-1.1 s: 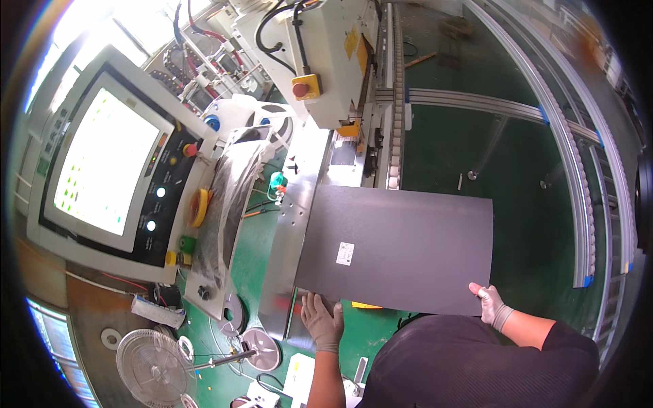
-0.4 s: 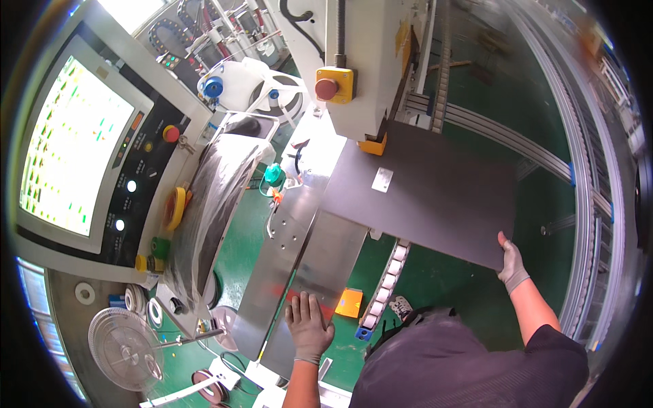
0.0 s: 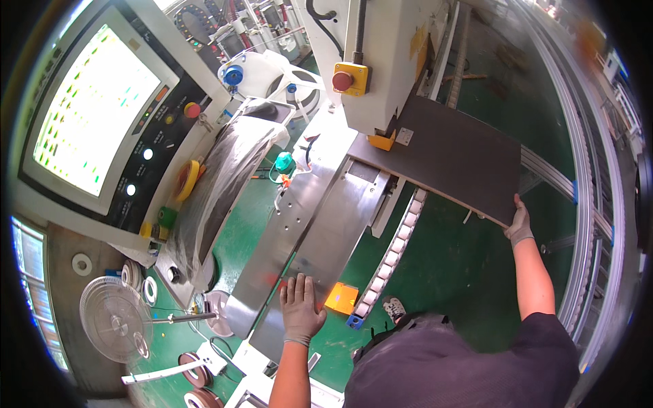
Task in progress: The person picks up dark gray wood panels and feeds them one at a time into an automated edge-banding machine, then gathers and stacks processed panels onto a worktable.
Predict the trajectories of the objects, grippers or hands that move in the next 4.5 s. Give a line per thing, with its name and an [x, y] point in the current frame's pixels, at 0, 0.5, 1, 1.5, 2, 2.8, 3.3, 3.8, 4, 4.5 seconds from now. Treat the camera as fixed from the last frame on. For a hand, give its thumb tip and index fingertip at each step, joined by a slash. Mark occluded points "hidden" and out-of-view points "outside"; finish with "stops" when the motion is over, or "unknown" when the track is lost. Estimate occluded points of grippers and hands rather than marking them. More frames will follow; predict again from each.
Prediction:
dark gray wood panel with white label: [449, 158] [474, 125] hidden hidden hidden hidden hidden hidden hidden hidden
dark gray wood panel with white label: hidden outside outside outside outside outside outside [292, 382] [336, 359] [400, 318]
left hand: [320, 307]/[307, 279] [338, 326]/[320, 308] outside outside outside outside outside [307, 405]/[307, 391] [324, 384]/[327, 375] [312, 333]/[309, 333]
right hand: [517, 195]/[507, 194] [374, 256]/[373, 249] [354, 243]/[367, 236] [363, 291]/[365, 288] [288, 386]/[294, 381] outside outside/[281, 396] [414, 355]/[408, 339] [460, 345]/[450, 345] [474, 339]/[466, 338]

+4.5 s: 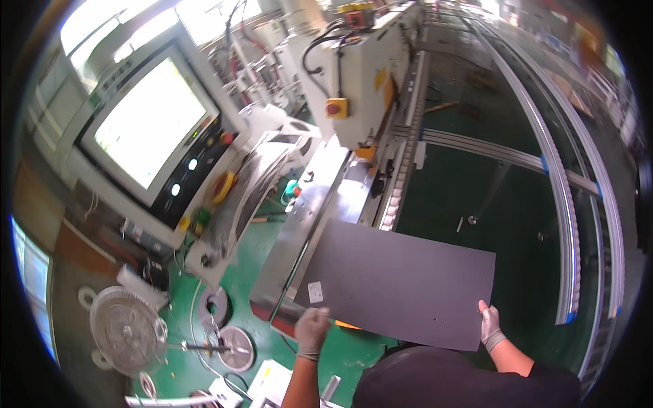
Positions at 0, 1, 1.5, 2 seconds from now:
dark gray wood panel with white label: [404, 284] [405, 212] [422, 173] [433, 138]
left hand: [328, 313]/[326, 317] [322, 271]/[300, 263] stops
right hand: [482, 301]/[474, 305] [481, 239]/[475, 243] [487, 184]/[482, 189] [473, 177]/[469, 178]

